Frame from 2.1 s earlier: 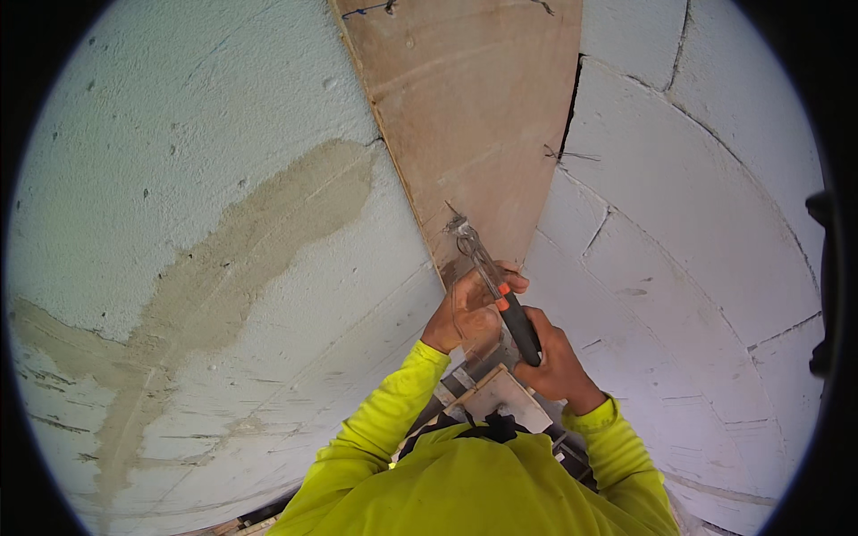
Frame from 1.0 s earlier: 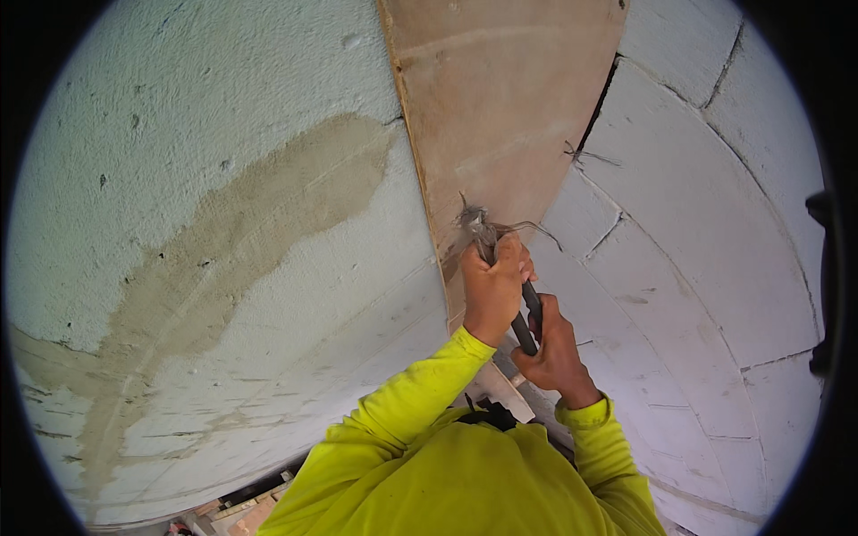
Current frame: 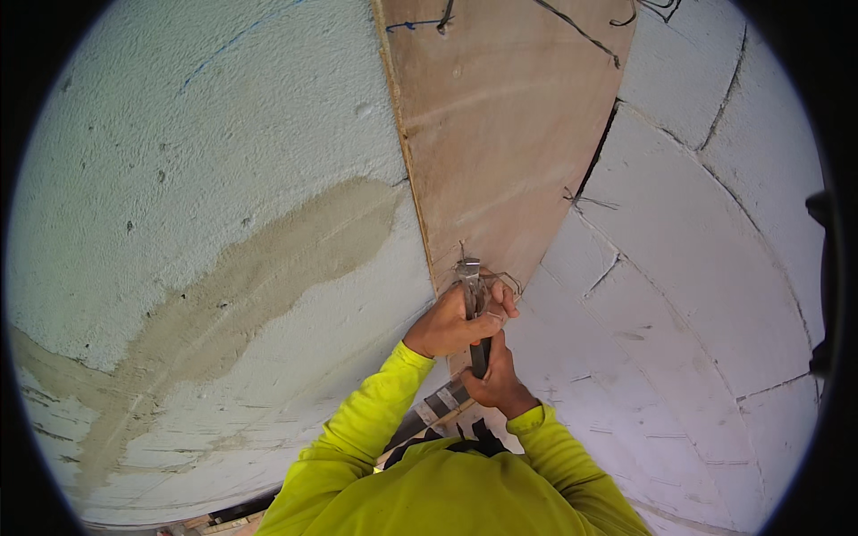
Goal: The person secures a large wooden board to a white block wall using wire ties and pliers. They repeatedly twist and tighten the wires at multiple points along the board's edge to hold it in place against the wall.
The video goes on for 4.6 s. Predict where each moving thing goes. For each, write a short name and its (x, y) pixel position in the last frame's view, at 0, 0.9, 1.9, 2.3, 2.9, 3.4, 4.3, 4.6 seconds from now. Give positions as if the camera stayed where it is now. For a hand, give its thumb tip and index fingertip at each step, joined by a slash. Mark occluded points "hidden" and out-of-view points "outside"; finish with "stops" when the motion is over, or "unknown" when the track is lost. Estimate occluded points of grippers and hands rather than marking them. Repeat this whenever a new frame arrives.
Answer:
pincer pliers with black and orange handles: (476, 308) (491, 335) (491, 337) (481, 332) (473, 326) (475, 319) (487, 338) (515, 319)
left hand: (499, 321)/(505, 302) (434, 297)/(461, 299) (455, 320)/(510, 312) (499, 347)/(501, 350) (496, 335)/(499, 337) (498, 329)/(503, 331) (504, 350)/(516, 351) (545, 321)/(547, 318)
right hand: (467, 375)/(479, 329) (488, 411)/(489, 363) (550, 440)/(490, 423) (534, 415)/(467, 409) (467, 402)/(505, 359) (470, 388)/(502, 357) (523, 437)/(472, 405) (540, 398)/(581, 344)

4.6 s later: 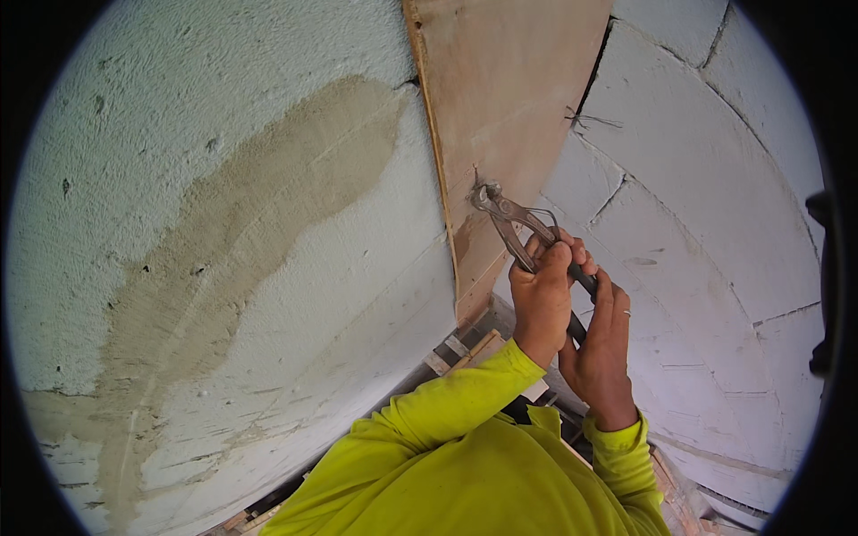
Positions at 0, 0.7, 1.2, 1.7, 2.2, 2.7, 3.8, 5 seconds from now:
pincer pliers with black and orange handles: (531, 248) (537, 252) (550, 241) (551, 227) (555, 214) (551, 369) (561, 328) (505, 238)
left hand: (564, 246)/(565, 243) (577, 251)/(570, 255) (586, 241)/(596, 243) (580, 221)/(589, 238) (597, 215)/(592, 235) (542, 333)/(545, 336) (563, 347)/(577, 328) (519, 236)/(524, 239)
right hand: (565, 331)/(603, 269) (571, 359)/(571, 333) (592, 336)/(613, 272) (638, 295)/(650, 257) (609, 300)/(622, 271) (543, 421)/(526, 379) (559, 390)/(574, 342) (572, 124)/(575, 118)

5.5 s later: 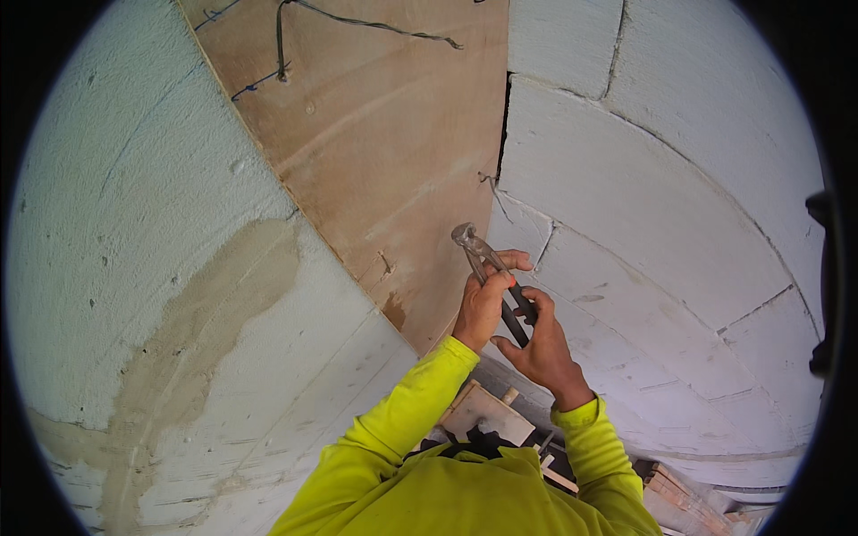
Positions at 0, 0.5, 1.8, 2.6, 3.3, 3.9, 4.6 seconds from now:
pincer pliers with black and orange handles: (493, 277) (555, 224) (538, 246) (559, 282) (475, 233) (488, 238) (492, 234)
left hand: (507, 276)/(521, 265) (560, 221)/(577, 214) (477, 255)/(477, 277) (527, 313)/(509, 280) (493, 228)/(487, 222) (496, 216)/(494, 208) (504, 216)/(503, 216)
right hand: (502, 338)/(524, 291) (600, 277)/(598, 244) (579, 308)/(578, 299) (529, 345)/(532, 315) (502, 214)/(497, 205) (516, 210)/(513, 196) (517, 215)/(511, 209)

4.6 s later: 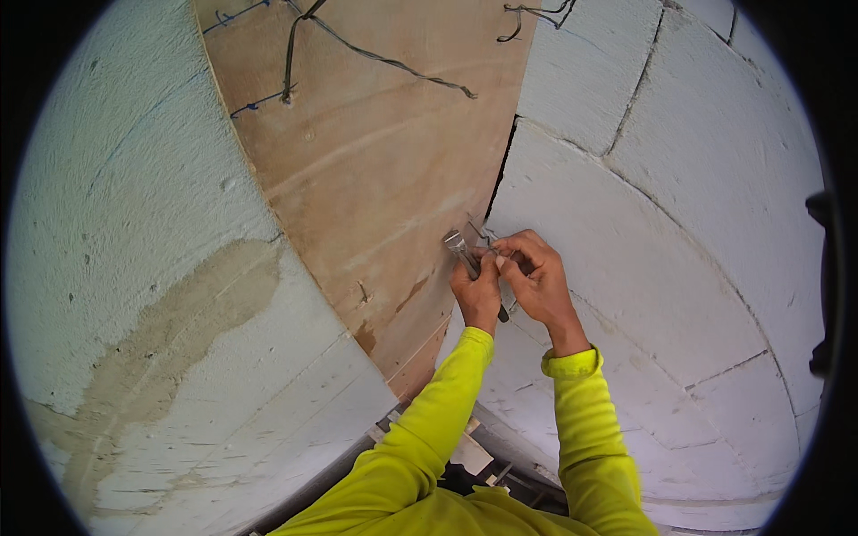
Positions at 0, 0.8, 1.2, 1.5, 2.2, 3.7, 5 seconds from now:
pincer pliers with black and orange handles: (473, 271) (482, 261) (481, 265) (476, 268) (467, 273) (539, 307) (533, 251)
thin metal wire tie: (485, 237) (486, 231) (488, 231) (483, 209) (476, 205) (483, 221) (480, 221)
left hand: (487, 254)/(487, 253) (495, 236)/(496, 242) (489, 248)/(493, 248) (484, 254)/(485, 253) (472, 278)/(471, 271) (546, 302)/(554, 274) (528, 244)/(545, 232)
right hand: (500, 256)/(496, 250) (506, 259)/(500, 242) (516, 247)/(508, 235) (505, 213)/(497, 205) (500, 213)/(495, 205) (552, 365)/(553, 340) (558, 298)/(556, 270)

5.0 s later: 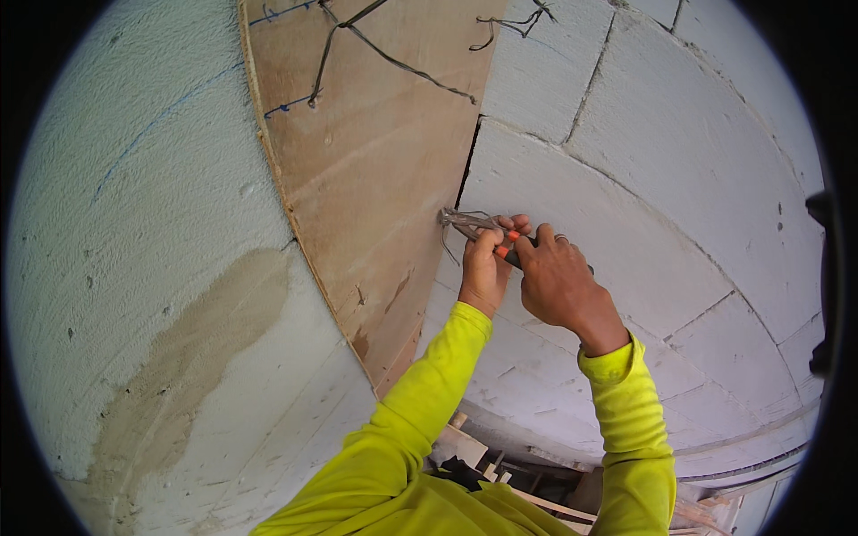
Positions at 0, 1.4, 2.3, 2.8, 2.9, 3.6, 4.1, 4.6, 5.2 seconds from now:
pincer pliers with black and orange handles: (503, 239) (429, 285) (440, 287) (430, 283) (438, 290) (440, 287) (456, 289) (472, 270) (474, 270)
thin metal wire tie: (448, 217) (432, 229) (430, 227) (422, 226) (425, 225) (429, 225) stops
left hand: (497, 232)/(511, 219) (443, 293)/(442, 291) (443, 297)/(440, 292) (440, 290)/(447, 289) (449, 284)/(462, 285) (455, 293)/(444, 296) (469, 274)/(475, 276) (489, 265)/(487, 254) (490, 264)/(493, 266)
right hand: (533, 277)/(527, 253) (421, 353)/(411, 332) (430, 348)/(435, 318) (419, 352)/(409, 325) (434, 356)/(416, 335) (437, 359)/(428, 340) (473, 350)/(455, 340) (507, 332)/(510, 288) (509, 328)/(511, 295)

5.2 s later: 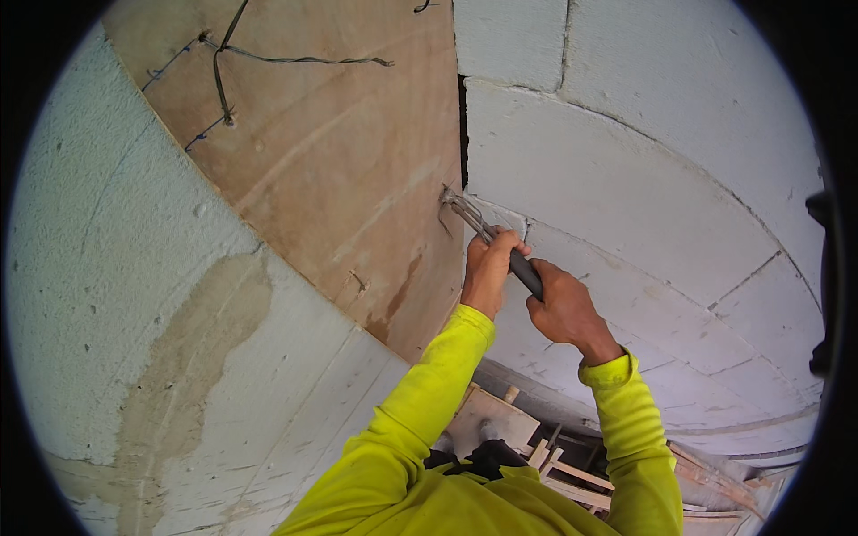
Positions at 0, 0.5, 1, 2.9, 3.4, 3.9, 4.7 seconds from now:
pincer pliers with black and orange handles: (495, 241) (472, 258) (467, 260) (500, 256) (501, 234) (503, 232) (509, 236)
left hand: (511, 233)/(515, 235) (483, 260)/(487, 263) (483, 261)/(486, 260) (514, 237)/(510, 245) (515, 215)/(514, 218) (511, 215)/(510, 214) (509, 210)/(518, 217)
right hand: (537, 301)/(538, 265) (478, 328)/(490, 291) (484, 335)/(469, 317) (523, 298)/(525, 282) (527, 277)/(528, 254) (530, 272)/(527, 247) (532, 305)/(540, 258)

